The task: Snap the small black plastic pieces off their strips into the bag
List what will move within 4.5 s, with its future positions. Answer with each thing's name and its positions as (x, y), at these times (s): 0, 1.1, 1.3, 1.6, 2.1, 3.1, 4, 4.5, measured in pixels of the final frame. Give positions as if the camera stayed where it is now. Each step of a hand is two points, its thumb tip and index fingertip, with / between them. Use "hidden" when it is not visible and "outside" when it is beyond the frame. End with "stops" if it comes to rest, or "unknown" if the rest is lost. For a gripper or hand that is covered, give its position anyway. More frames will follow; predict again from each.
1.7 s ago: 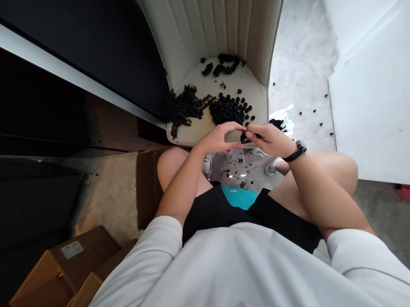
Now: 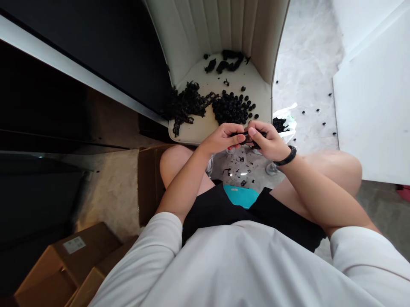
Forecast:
black plastic strip: (248, 139) (246, 142) (245, 143) (248, 141) (258, 131) (253, 148) (247, 148) (235, 147)
small black plastic piece: hidden hidden hidden hidden (222, 124) (220, 111) hidden hidden
left hand: (247, 139)/(240, 143) (251, 139)/(234, 144) (248, 139)/(234, 145) (244, 134)/(235, 140) (221, 124)/(226, 128) (231, 110)/(227, 110) (215, 104)/(212, 107) (187, 92)/(193, 98)
right hand: (248, 130)/(253, 140) (242, 130)/(251, 140) (241, 134)/(249, 143) (248, 126)/(252, 137) (266, 115)/(266, 128) (247, 147)/(256, 150) (238, 148)/(246, 151) (227, 148)/(235, 151)

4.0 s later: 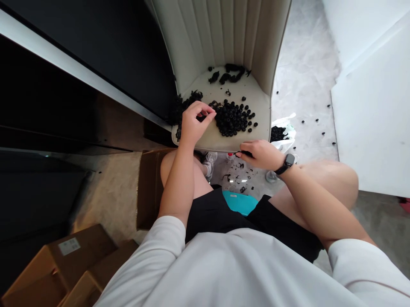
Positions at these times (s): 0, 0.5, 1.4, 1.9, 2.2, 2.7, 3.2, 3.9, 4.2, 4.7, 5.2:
black plastic strip: (245, 154) (234, 153) (232, 150) (242, 138) (245, 135) (239, 146) (243, 144) (239, 150) (244, 148) (244, 147) (239, 143)
left hand: (217, 112)/(213, 114) (191, 100)/(196, 105) (198, 102)/(204, 101) (240, 145)/(238, 141) (240, 143)/(238, 140) (241, 145)/(236, 145) (240, 145)/(235, 146) (236, 141)/(232, 147) (235, 138)/(232, 145) (236, 137)/(230, 145) (245, 144)/(235, 146)
right hand: (237, 154)/(245, 157) (226, 153)/(234, 156) (230, 147)/(235, 151) (243, 131)/(250, 140) (260, 119)/(242, 119) (262, 117)/(238, 133) (238, 135)/(247, 144) (243, 131)/(247, 141) (240, 132)/(246, 143) (238, 136)/(242, 145) (235, 137)/(245, 146)

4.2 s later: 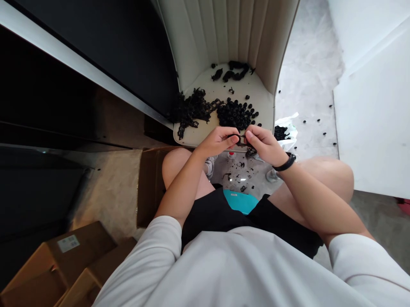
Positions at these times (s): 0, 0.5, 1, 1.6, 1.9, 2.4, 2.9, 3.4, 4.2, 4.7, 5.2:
black plastic strip: (248, 148) (248, 147) (243, 143) (245, 138) (248, 137) (247, 137) (247, 144) (251, 141) (247, 150) (248, 148) (264, 140)
left hand: (240, 138)/(236, 144) (241, 137)/(233, 145) (249, 144)/(238, 146) (241, 137)/(237, 141) (240, 133)/(232, 145) (240, 133)/(235, 144) (246, 136)/(235, 144) (245, 139)/(237, 149) (248, 140)/(234, 142) (249, 139)/(236, 149) (226, 135)/(229, 133)
right hand: (245, 131)/(250, 143) (242, 136)/(246, 144) (239, 136)/(248, 145) (247, 130)/(251, 141) (241, 138)/(250, 142) (242, 137)/(251, 142) (243, 136)/(243, 141) (240, 138)/(248, 146) (246, 133)/(250, 143) (241, 136)/(247, 146) (263, 125)/(264, 133)

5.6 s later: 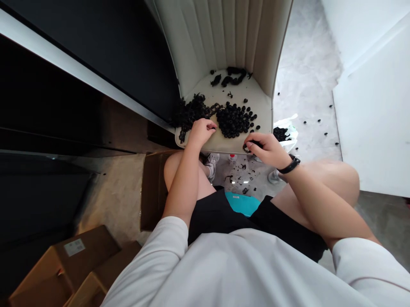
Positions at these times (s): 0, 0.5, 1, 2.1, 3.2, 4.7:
black plastic strip: (252, 145) (251, 147) (247, 145) (241, 142) (240, 142) (241, 137)
left hand: (214, 132)/(217, 129) (213, 126)/(217, 118) (229, 124)/(222, 127) (250, 145)/(246, 147) (250, 149)/(238, 149) (248, 143)/(233, 145)
right hand: (247, 145)/(246, 149) (244, 147)/(245, 152) (241, 141)/(247, 149) (241, 137)/(254, 147) (243, 137)/(251, 146) (241, 140)/(243, 141)

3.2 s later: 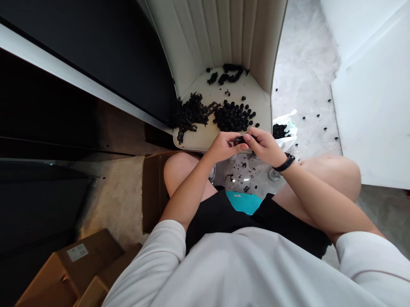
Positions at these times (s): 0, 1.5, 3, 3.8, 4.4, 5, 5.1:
black plastic strip: (240, 141) (241, 136) (250, 137) (247, 152) (244, 163) (269, 149) (263, 156)
left hand: (250, 148)/(238, 148) (248, 142)/(232, 144) (244, 137)/(238, 138) (243, 151)/(234, 152) (231, 166)/(227, 159) (226, 142)/(223, 138) (224, 148)/(225, 144)
right hand: (243, 136)/(251, 144) (241, 139)/(243, 140) (247, 139)/(254, 141) (245, 150)/(247, 150) (254, 160)/(253, 161) (271, 146)/(270, 149) (265, 157)/(263, 159)

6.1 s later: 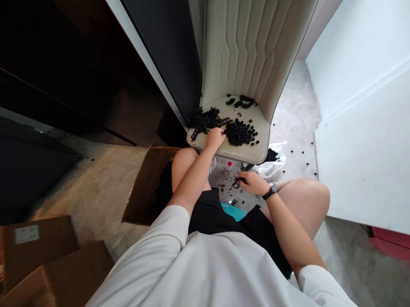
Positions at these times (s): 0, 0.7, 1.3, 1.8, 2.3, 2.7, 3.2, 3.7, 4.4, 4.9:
black plastic strip: (240, 181) (240, 172) (246, 176) (237, 173) (226, 181) (208, 136) (211, 122) stops
left hand: (224, 136)/(225, 134) (238, 161)/(244, 165) (241, 169)/(252, 175) (239, 162)/(244, 167) (225, 163)/(229, 171) (203, 123)/(205, 131) (220, 142)/(222, 134) (247, 163)/(236, 164) (250, 167)/(246, 169) (251, 172)/(249, 174)
right hand: (240, 181)/(239, 184) (243, 171)/(243, 172) (247, 169)/(246, 170) (240, 172)/(236, 170) (230, 193)/(219, 177) (236, 180)/(230, 177) (232, 181)/(228, 182) (247, 171)/(246, 174) (252, 147)/(254, 146) (255, 146)/(257, 142)

